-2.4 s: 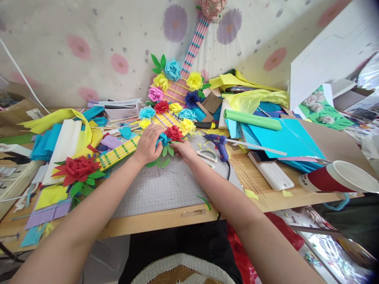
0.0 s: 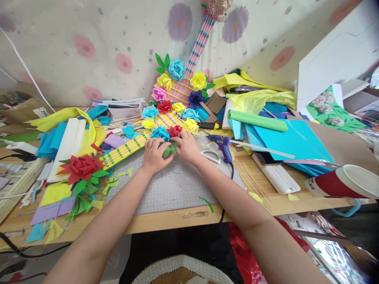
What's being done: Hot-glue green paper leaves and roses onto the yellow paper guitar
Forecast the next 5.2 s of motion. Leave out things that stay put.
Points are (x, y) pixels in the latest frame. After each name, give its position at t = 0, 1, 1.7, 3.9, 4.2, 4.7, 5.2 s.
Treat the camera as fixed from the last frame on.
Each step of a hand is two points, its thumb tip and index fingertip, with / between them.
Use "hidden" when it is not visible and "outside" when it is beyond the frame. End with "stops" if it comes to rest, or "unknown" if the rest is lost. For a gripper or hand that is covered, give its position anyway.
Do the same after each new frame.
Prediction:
yellow paper guitar with roses: (165, 124) (165, 124) (162, 125) (159, 130) stops
light green paper leaf sprig: (165, 163) (165, 163) (165, 163) (165, 163) (165, 163) (168, 159) (171, 155)
left hand: (171, 152)/(170, 145) (144, 142)/(144, 138) (139, 142)/(137, 136) (126, 141)/(132, 126) (135, 139)/(140, 134) (165, 168)/(166, 165) (160, 161)/(165, 153)
right hand: (177, 145)/(170, 140) (176, 142)/(169, 142) (177, 141)/(169, 141) (194, 149)/(187, 146) (196, 148)/(189, 147) (197, 148)/(190, 147) (198, 147)/(192, 147)

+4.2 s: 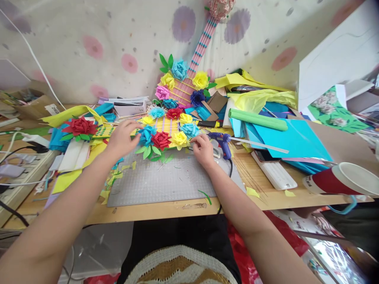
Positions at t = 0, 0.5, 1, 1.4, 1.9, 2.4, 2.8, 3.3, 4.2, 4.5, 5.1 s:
light green paper leaf sprig: (166, 159) (169, 155) (172, 150) (182, 150) (199, 141) (198, 147) (197, 149) (197, 150) (198, 153) (203, 153) (203, 150)
blue hot glue gun: (222, 141) (222, 141) (222, 141) (222, 141) (222, 141) (222, 141) (222, 141) (222, 141) (222, 141) (222, 141) (237, 139)
left hand: (139, 134)/(144, 130) (167, 163)/(168, 160) (163, 156)/(167, 148) (179, 151)/(180, 144) (179, 137)/(174, 136) (195, 147)/(183, 139) (197, 148)/(187, 141) (179, 141)/(175, 139) (197, 146)/(196, 149) (201, 148)/(199, 150) (209, 145)/(206, 148)
right hand: (197, 145)/(190, 143) (198, 144)/(191, 143) (199, 144)/(193, 143) (187, 145)/(184, 140) (205, 143)/(200, 142) (205, 150)/(202, 140) (200, 145)/(203, 142) (199, 145)/(204, 143) (198, 148)/(204, 148) (223, 145)/(231, 148) (231, 139)/(228, 146)

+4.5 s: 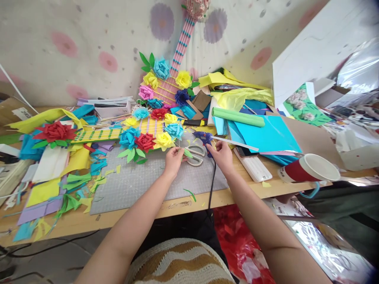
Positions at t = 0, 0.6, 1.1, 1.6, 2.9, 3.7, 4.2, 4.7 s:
blue hot glue gun: (205, 139) (217, 138) (210, 142) (210, 142) (208, 143) (209, 141) stops
left hand: (184, 148)/(183, 150) (193, 145)/(190, 148) (192, 146)/(190, 148) (192, 146)/(190, 149) (193, 147)/(190, 149) (192, 148)/(191, 150) stops
right hand: (206, 144)/(214, 147) (212, 138)/(211, 144) (206, 145)/(210, 151) (205, 146)/(209, 150) (203, 147)/(207, 150) (203, 145)/(206, 147) stops

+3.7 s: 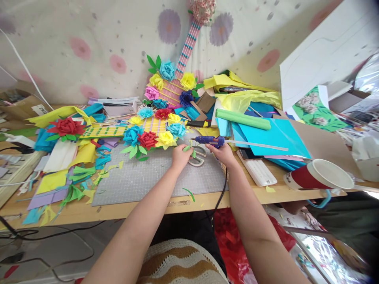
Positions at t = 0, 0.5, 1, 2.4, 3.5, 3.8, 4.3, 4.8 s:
left hand: (194, 148)/(192, 150) (194, 148)/(192, 150) (195, 150)/(192, 153) (188, 148)/(186, 148) (169, 148)/(170, 130) (164, 133)/(167, 125) (177, 138)/(177, 132) (175, 138)/(176, 131)
right hand: (205, 145)/(208, 147) (206, 145)/(209, 146) (207, 143)/(209, 146) (207, 146)/(215, 144) (187, 143)/(190, 144) (187, 142)/(189, 143) (192, 142)/(195, 142) (192, 142)/(196, 142)

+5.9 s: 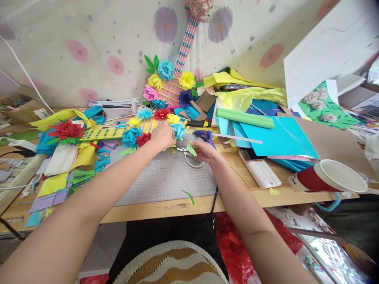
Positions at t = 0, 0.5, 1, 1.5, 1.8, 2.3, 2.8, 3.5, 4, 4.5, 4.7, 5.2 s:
yellow paper guitar with roses: (148, 127) (147, 128) (146, 128) (142, 133) stops
light green paper leaf sprig: (191, 150) (191, 150) (186, 147) (191, 159) (192, 162) (192, 163) (190, 166) (190, 165) (183, 164) (185, 163) stops
left hand: (175, 141)/(172, 140) (173, 142)/(171, 140) (169, 134)/(169, 135) (163, 150)/(165, 149) (165, 158)/(164, 153) (166, 157)/(165, 153) (164, 155)/(166, 148) (165, 154)/(166, 155) (163, 149)/(163, 149) (167, 157)/(166, 157) stops
right hand: (190, 144)/(192, 145) (190, 144)/(192, 144) (185, 141)/(187, 142) (187, 151)/(190, 153) (188, 154)/(190, 155) (189, 155)/(190, 155) (186, 160)/(189, 160) (187, 158)/(190, 158) (181, 159)/(182, 159) (182, 159)/(185, 159) stops

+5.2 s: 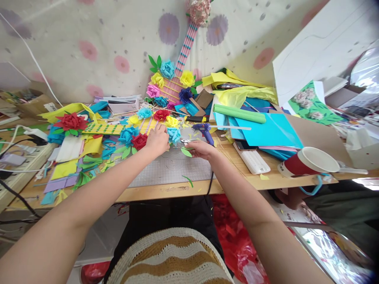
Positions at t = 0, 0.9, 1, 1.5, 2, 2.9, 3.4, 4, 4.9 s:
light green paper leaf sprig: (187, 151) (177, 148) stops
left hand: (167, 144)/(167, 144) (166, 142)/(165, 142) (166, 142)/(165, 142) (165, 137)/(168, 137) (163, 139)/(172, 128) (165, 143)/(173, 135) (164, 142)/(174, 134) (127, 121)/(129, 108) (117, 136)/(124, 122)
right hand: (184, 148)/(186, 148) (176, 144)/(178, 144) (175, 144)/(177, 145) (174, 144)/(175, 146) (174, 144)/(175, 146) (181, 145)/(186, 144) (180, 145)/(182, 143) (186, 142)/(188, 141) (186, 133)/(188, 131)

